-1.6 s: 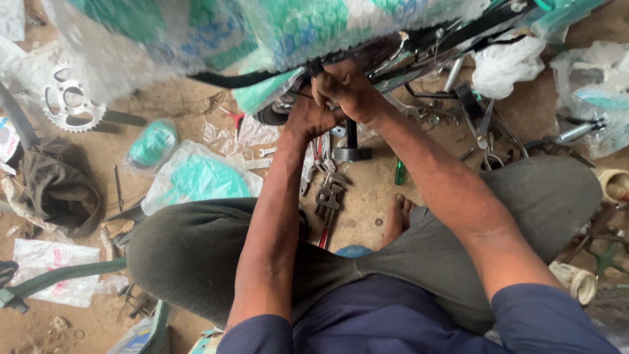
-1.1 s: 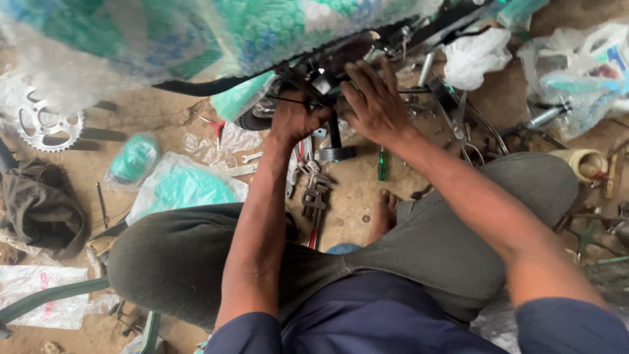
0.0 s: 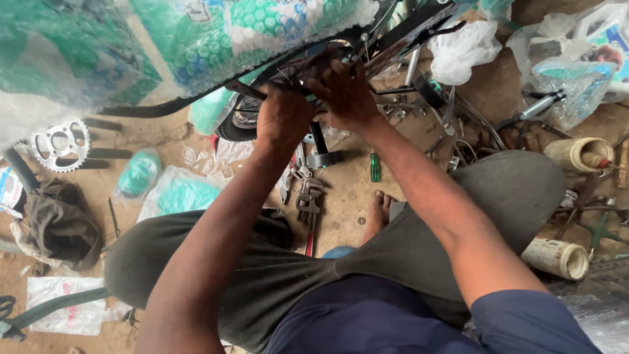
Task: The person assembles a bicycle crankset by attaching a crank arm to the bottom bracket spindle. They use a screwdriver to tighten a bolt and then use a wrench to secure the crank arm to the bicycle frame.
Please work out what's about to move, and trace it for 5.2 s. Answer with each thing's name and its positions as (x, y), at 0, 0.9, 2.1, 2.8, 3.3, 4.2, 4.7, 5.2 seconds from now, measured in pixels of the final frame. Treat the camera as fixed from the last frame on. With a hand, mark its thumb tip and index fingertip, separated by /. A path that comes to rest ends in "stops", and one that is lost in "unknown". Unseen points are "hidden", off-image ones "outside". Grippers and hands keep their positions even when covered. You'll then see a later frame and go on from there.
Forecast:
small metal nut: hidden hidden (401, 164) (380, 142) hidden hidden hidden hidden
left hand: (302, 110)/(299, 107) (305, 97)/(303, 102) (294, 93)/(290, 64) (293, 89)/(291, 58) (296, 88)/(291, 59) (299, 84)/(290, 52) (297, 87)/(292, 57) (295, 87)/(288, 58)
right hand: (320, 112)/(309, 78) (320, 111)/(319, 79) (413, 166)/(417, 159) (380, 149)/(384, 142) (364, 149)/(369, 144) (363, 133)/(366, 119) (359, 114)/(361, 111) (357, 102)/(366, 103)

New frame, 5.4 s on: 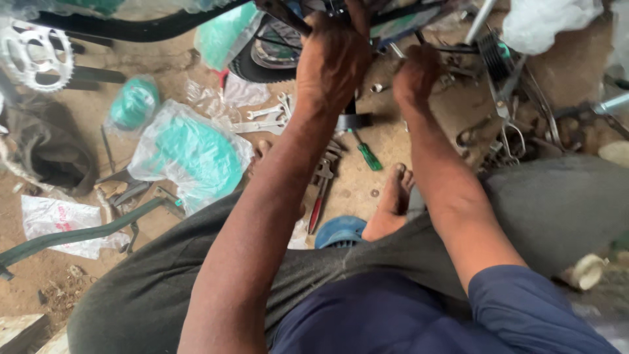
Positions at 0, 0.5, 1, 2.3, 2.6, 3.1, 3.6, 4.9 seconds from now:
red-handled pipe wrench: (323, 181) (323, 181) (310, 200) stops
small clear plastic packet: hidden hidden hidden (330, 147) (349, 154) (358, 150) (369, 145) (369, 145)
left hand: (343, 39)/outside (356, 33)/(345, 17) (350, 32)/(348, 12) (352, 33)/outside (350, 30)/(349, 1) (356, 29)/outside (353, 32)/outside (346, 35)/outside
right hand: (401, 63)/(406, 56) (357, 154)/(361, 142) (323, 159)/(324, 142) (340, 158)/(337, 154) (360, 165)/(347, 160) (355, 138)/(351, 134) (383, 92)/(379, 84) (354, 72)/(359, 65)

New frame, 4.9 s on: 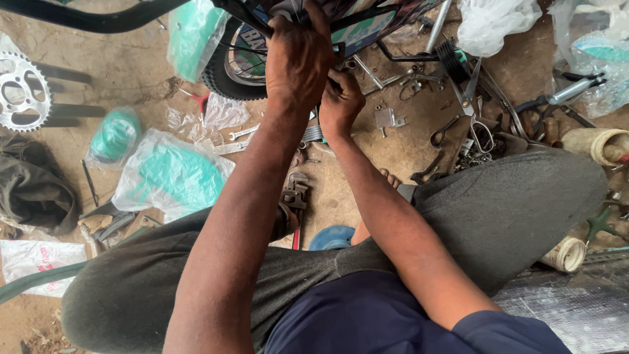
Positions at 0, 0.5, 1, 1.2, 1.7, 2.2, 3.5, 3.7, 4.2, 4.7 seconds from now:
small clear plastic packet: (341, 142) (341, 142) (341, 142) (341, 142) (341, 142) (341, 142) (341, 142) (341, 142) (339, 141) (329, 131)
left hand: (308, 45)/(304, 0) (310, 45)/outside (318, 47)/outside (321, 45)/(307, 4) (316, 41)/(310, 7) (324, 42)/outside (317, 41)/(313, 1) (316, 44)/(311, 6) (300, 46)/(291, 10) (302, 47)/(295, 9)
right hand: (322, 78)/(326, 72) (319, 77)/(324, 72) (326, 68)/(321, 64) (312, 72)/(324, 66) (320, 97)/(315, 97) (302, 159)/(296, 144) (289, 130)/(303, 131) (278, 146)/(286, 149) (333, 157)/(342, 159) (358, 98)/(368, 94)

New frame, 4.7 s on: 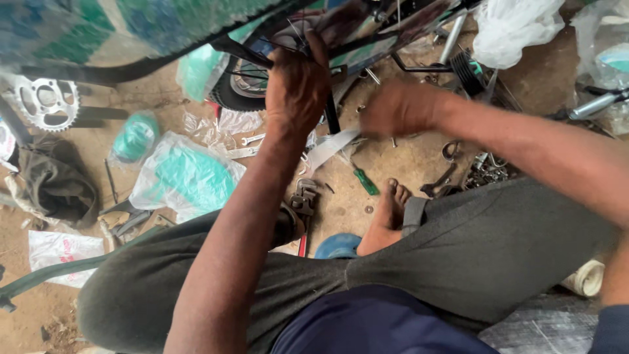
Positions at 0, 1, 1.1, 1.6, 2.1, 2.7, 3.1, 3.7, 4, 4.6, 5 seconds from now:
long silver ring spanner: hidden hidden (328, 148) (321, 192) (321, 192) (321, 192) (327, 195) (365, 134) (398, 95) (376, 135) (368, 102)
left hand: (311, 64)/(305, 28) (307, 60)/(303, 21) (309, 61)/(303, 20) (312, 65)/(308, 24) (313, 66)/(310, 24) (314, 66)/(308, 28) (316, 67)/(310, 36) (313, 75)/(308, 43) (320, 77)/(313, 46) (318, 85)/(309, 67) (297, 91)/(292, 88)
right hand: (366, 115)/(377, 111) (353, 132)/(360, 117) (341, 120)/(346, 116) (327, 85)/(313, 87) (332, 84)/(318, 83) (325, 133)/(325, 141) (334, 185)/(320, 178) (352, 131)/(355, 127) (363, 98)/(368, 94) (372, 120)/(373, 122) (381, 88)/(373, 85)

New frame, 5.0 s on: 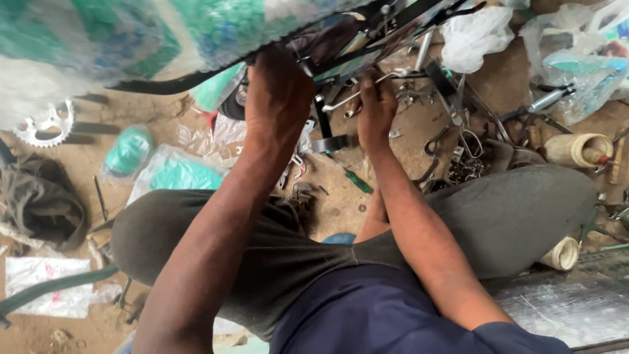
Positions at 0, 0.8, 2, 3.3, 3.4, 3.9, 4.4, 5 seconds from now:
long silver ring spanner: (361, 91) (357, 77) (349, 91) (361, 101) (361, 101) (361, 101) (359, 91) (374, 117)
left hand: (292, 88)/(287, 86) (301, 87)/(294, 80) (303, 82)/(291, 66) (297, 85)/(283, 71) (296, 86)/(283, 74) (298, 86)/(284, 73) (304, 102)/(296, 95) (295, 78)/(284, 71)
right hand: (368, 82)/(361, 81) (371, 78)/(363, 79) (344, 89)/(339, 91) (312, 111)/(316, 102) (314, 110)/(318, 101) (314, 109)/(321, 93) (362, 102)/(366, 88) (372, 123)/(369, 115)

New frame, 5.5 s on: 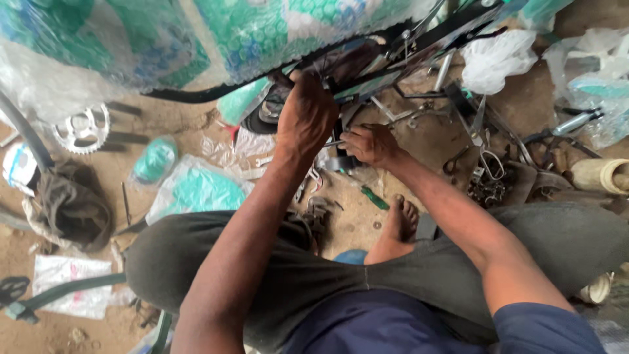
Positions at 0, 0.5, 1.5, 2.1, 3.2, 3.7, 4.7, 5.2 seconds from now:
long silver ring spanner: (356, 140) (365, 139) (391, 123) (391, 123) (391, 120) (404, 112) (388, 91) (368, 96)
left hand: (321, 98)/(309, 89) (319, 97)/(307, 86) (322, 100)/(310, 93) (322, 103)/(309, 89) (320, 105)/(309, 95) (322, 104)/(311, 90) (321, 112)/(314, 104) (321, 114)/(314, 105)
right hand: (345, 142)/(345, 132) (367, 144)/(367, 132) (333, 115)/(333, 116) (334, 114)/(337, 110) (397, 117)/(396, 120) (396, 110)/(393, 103) (392, 98)/(379, 99) (363, 105)/(359, 108)

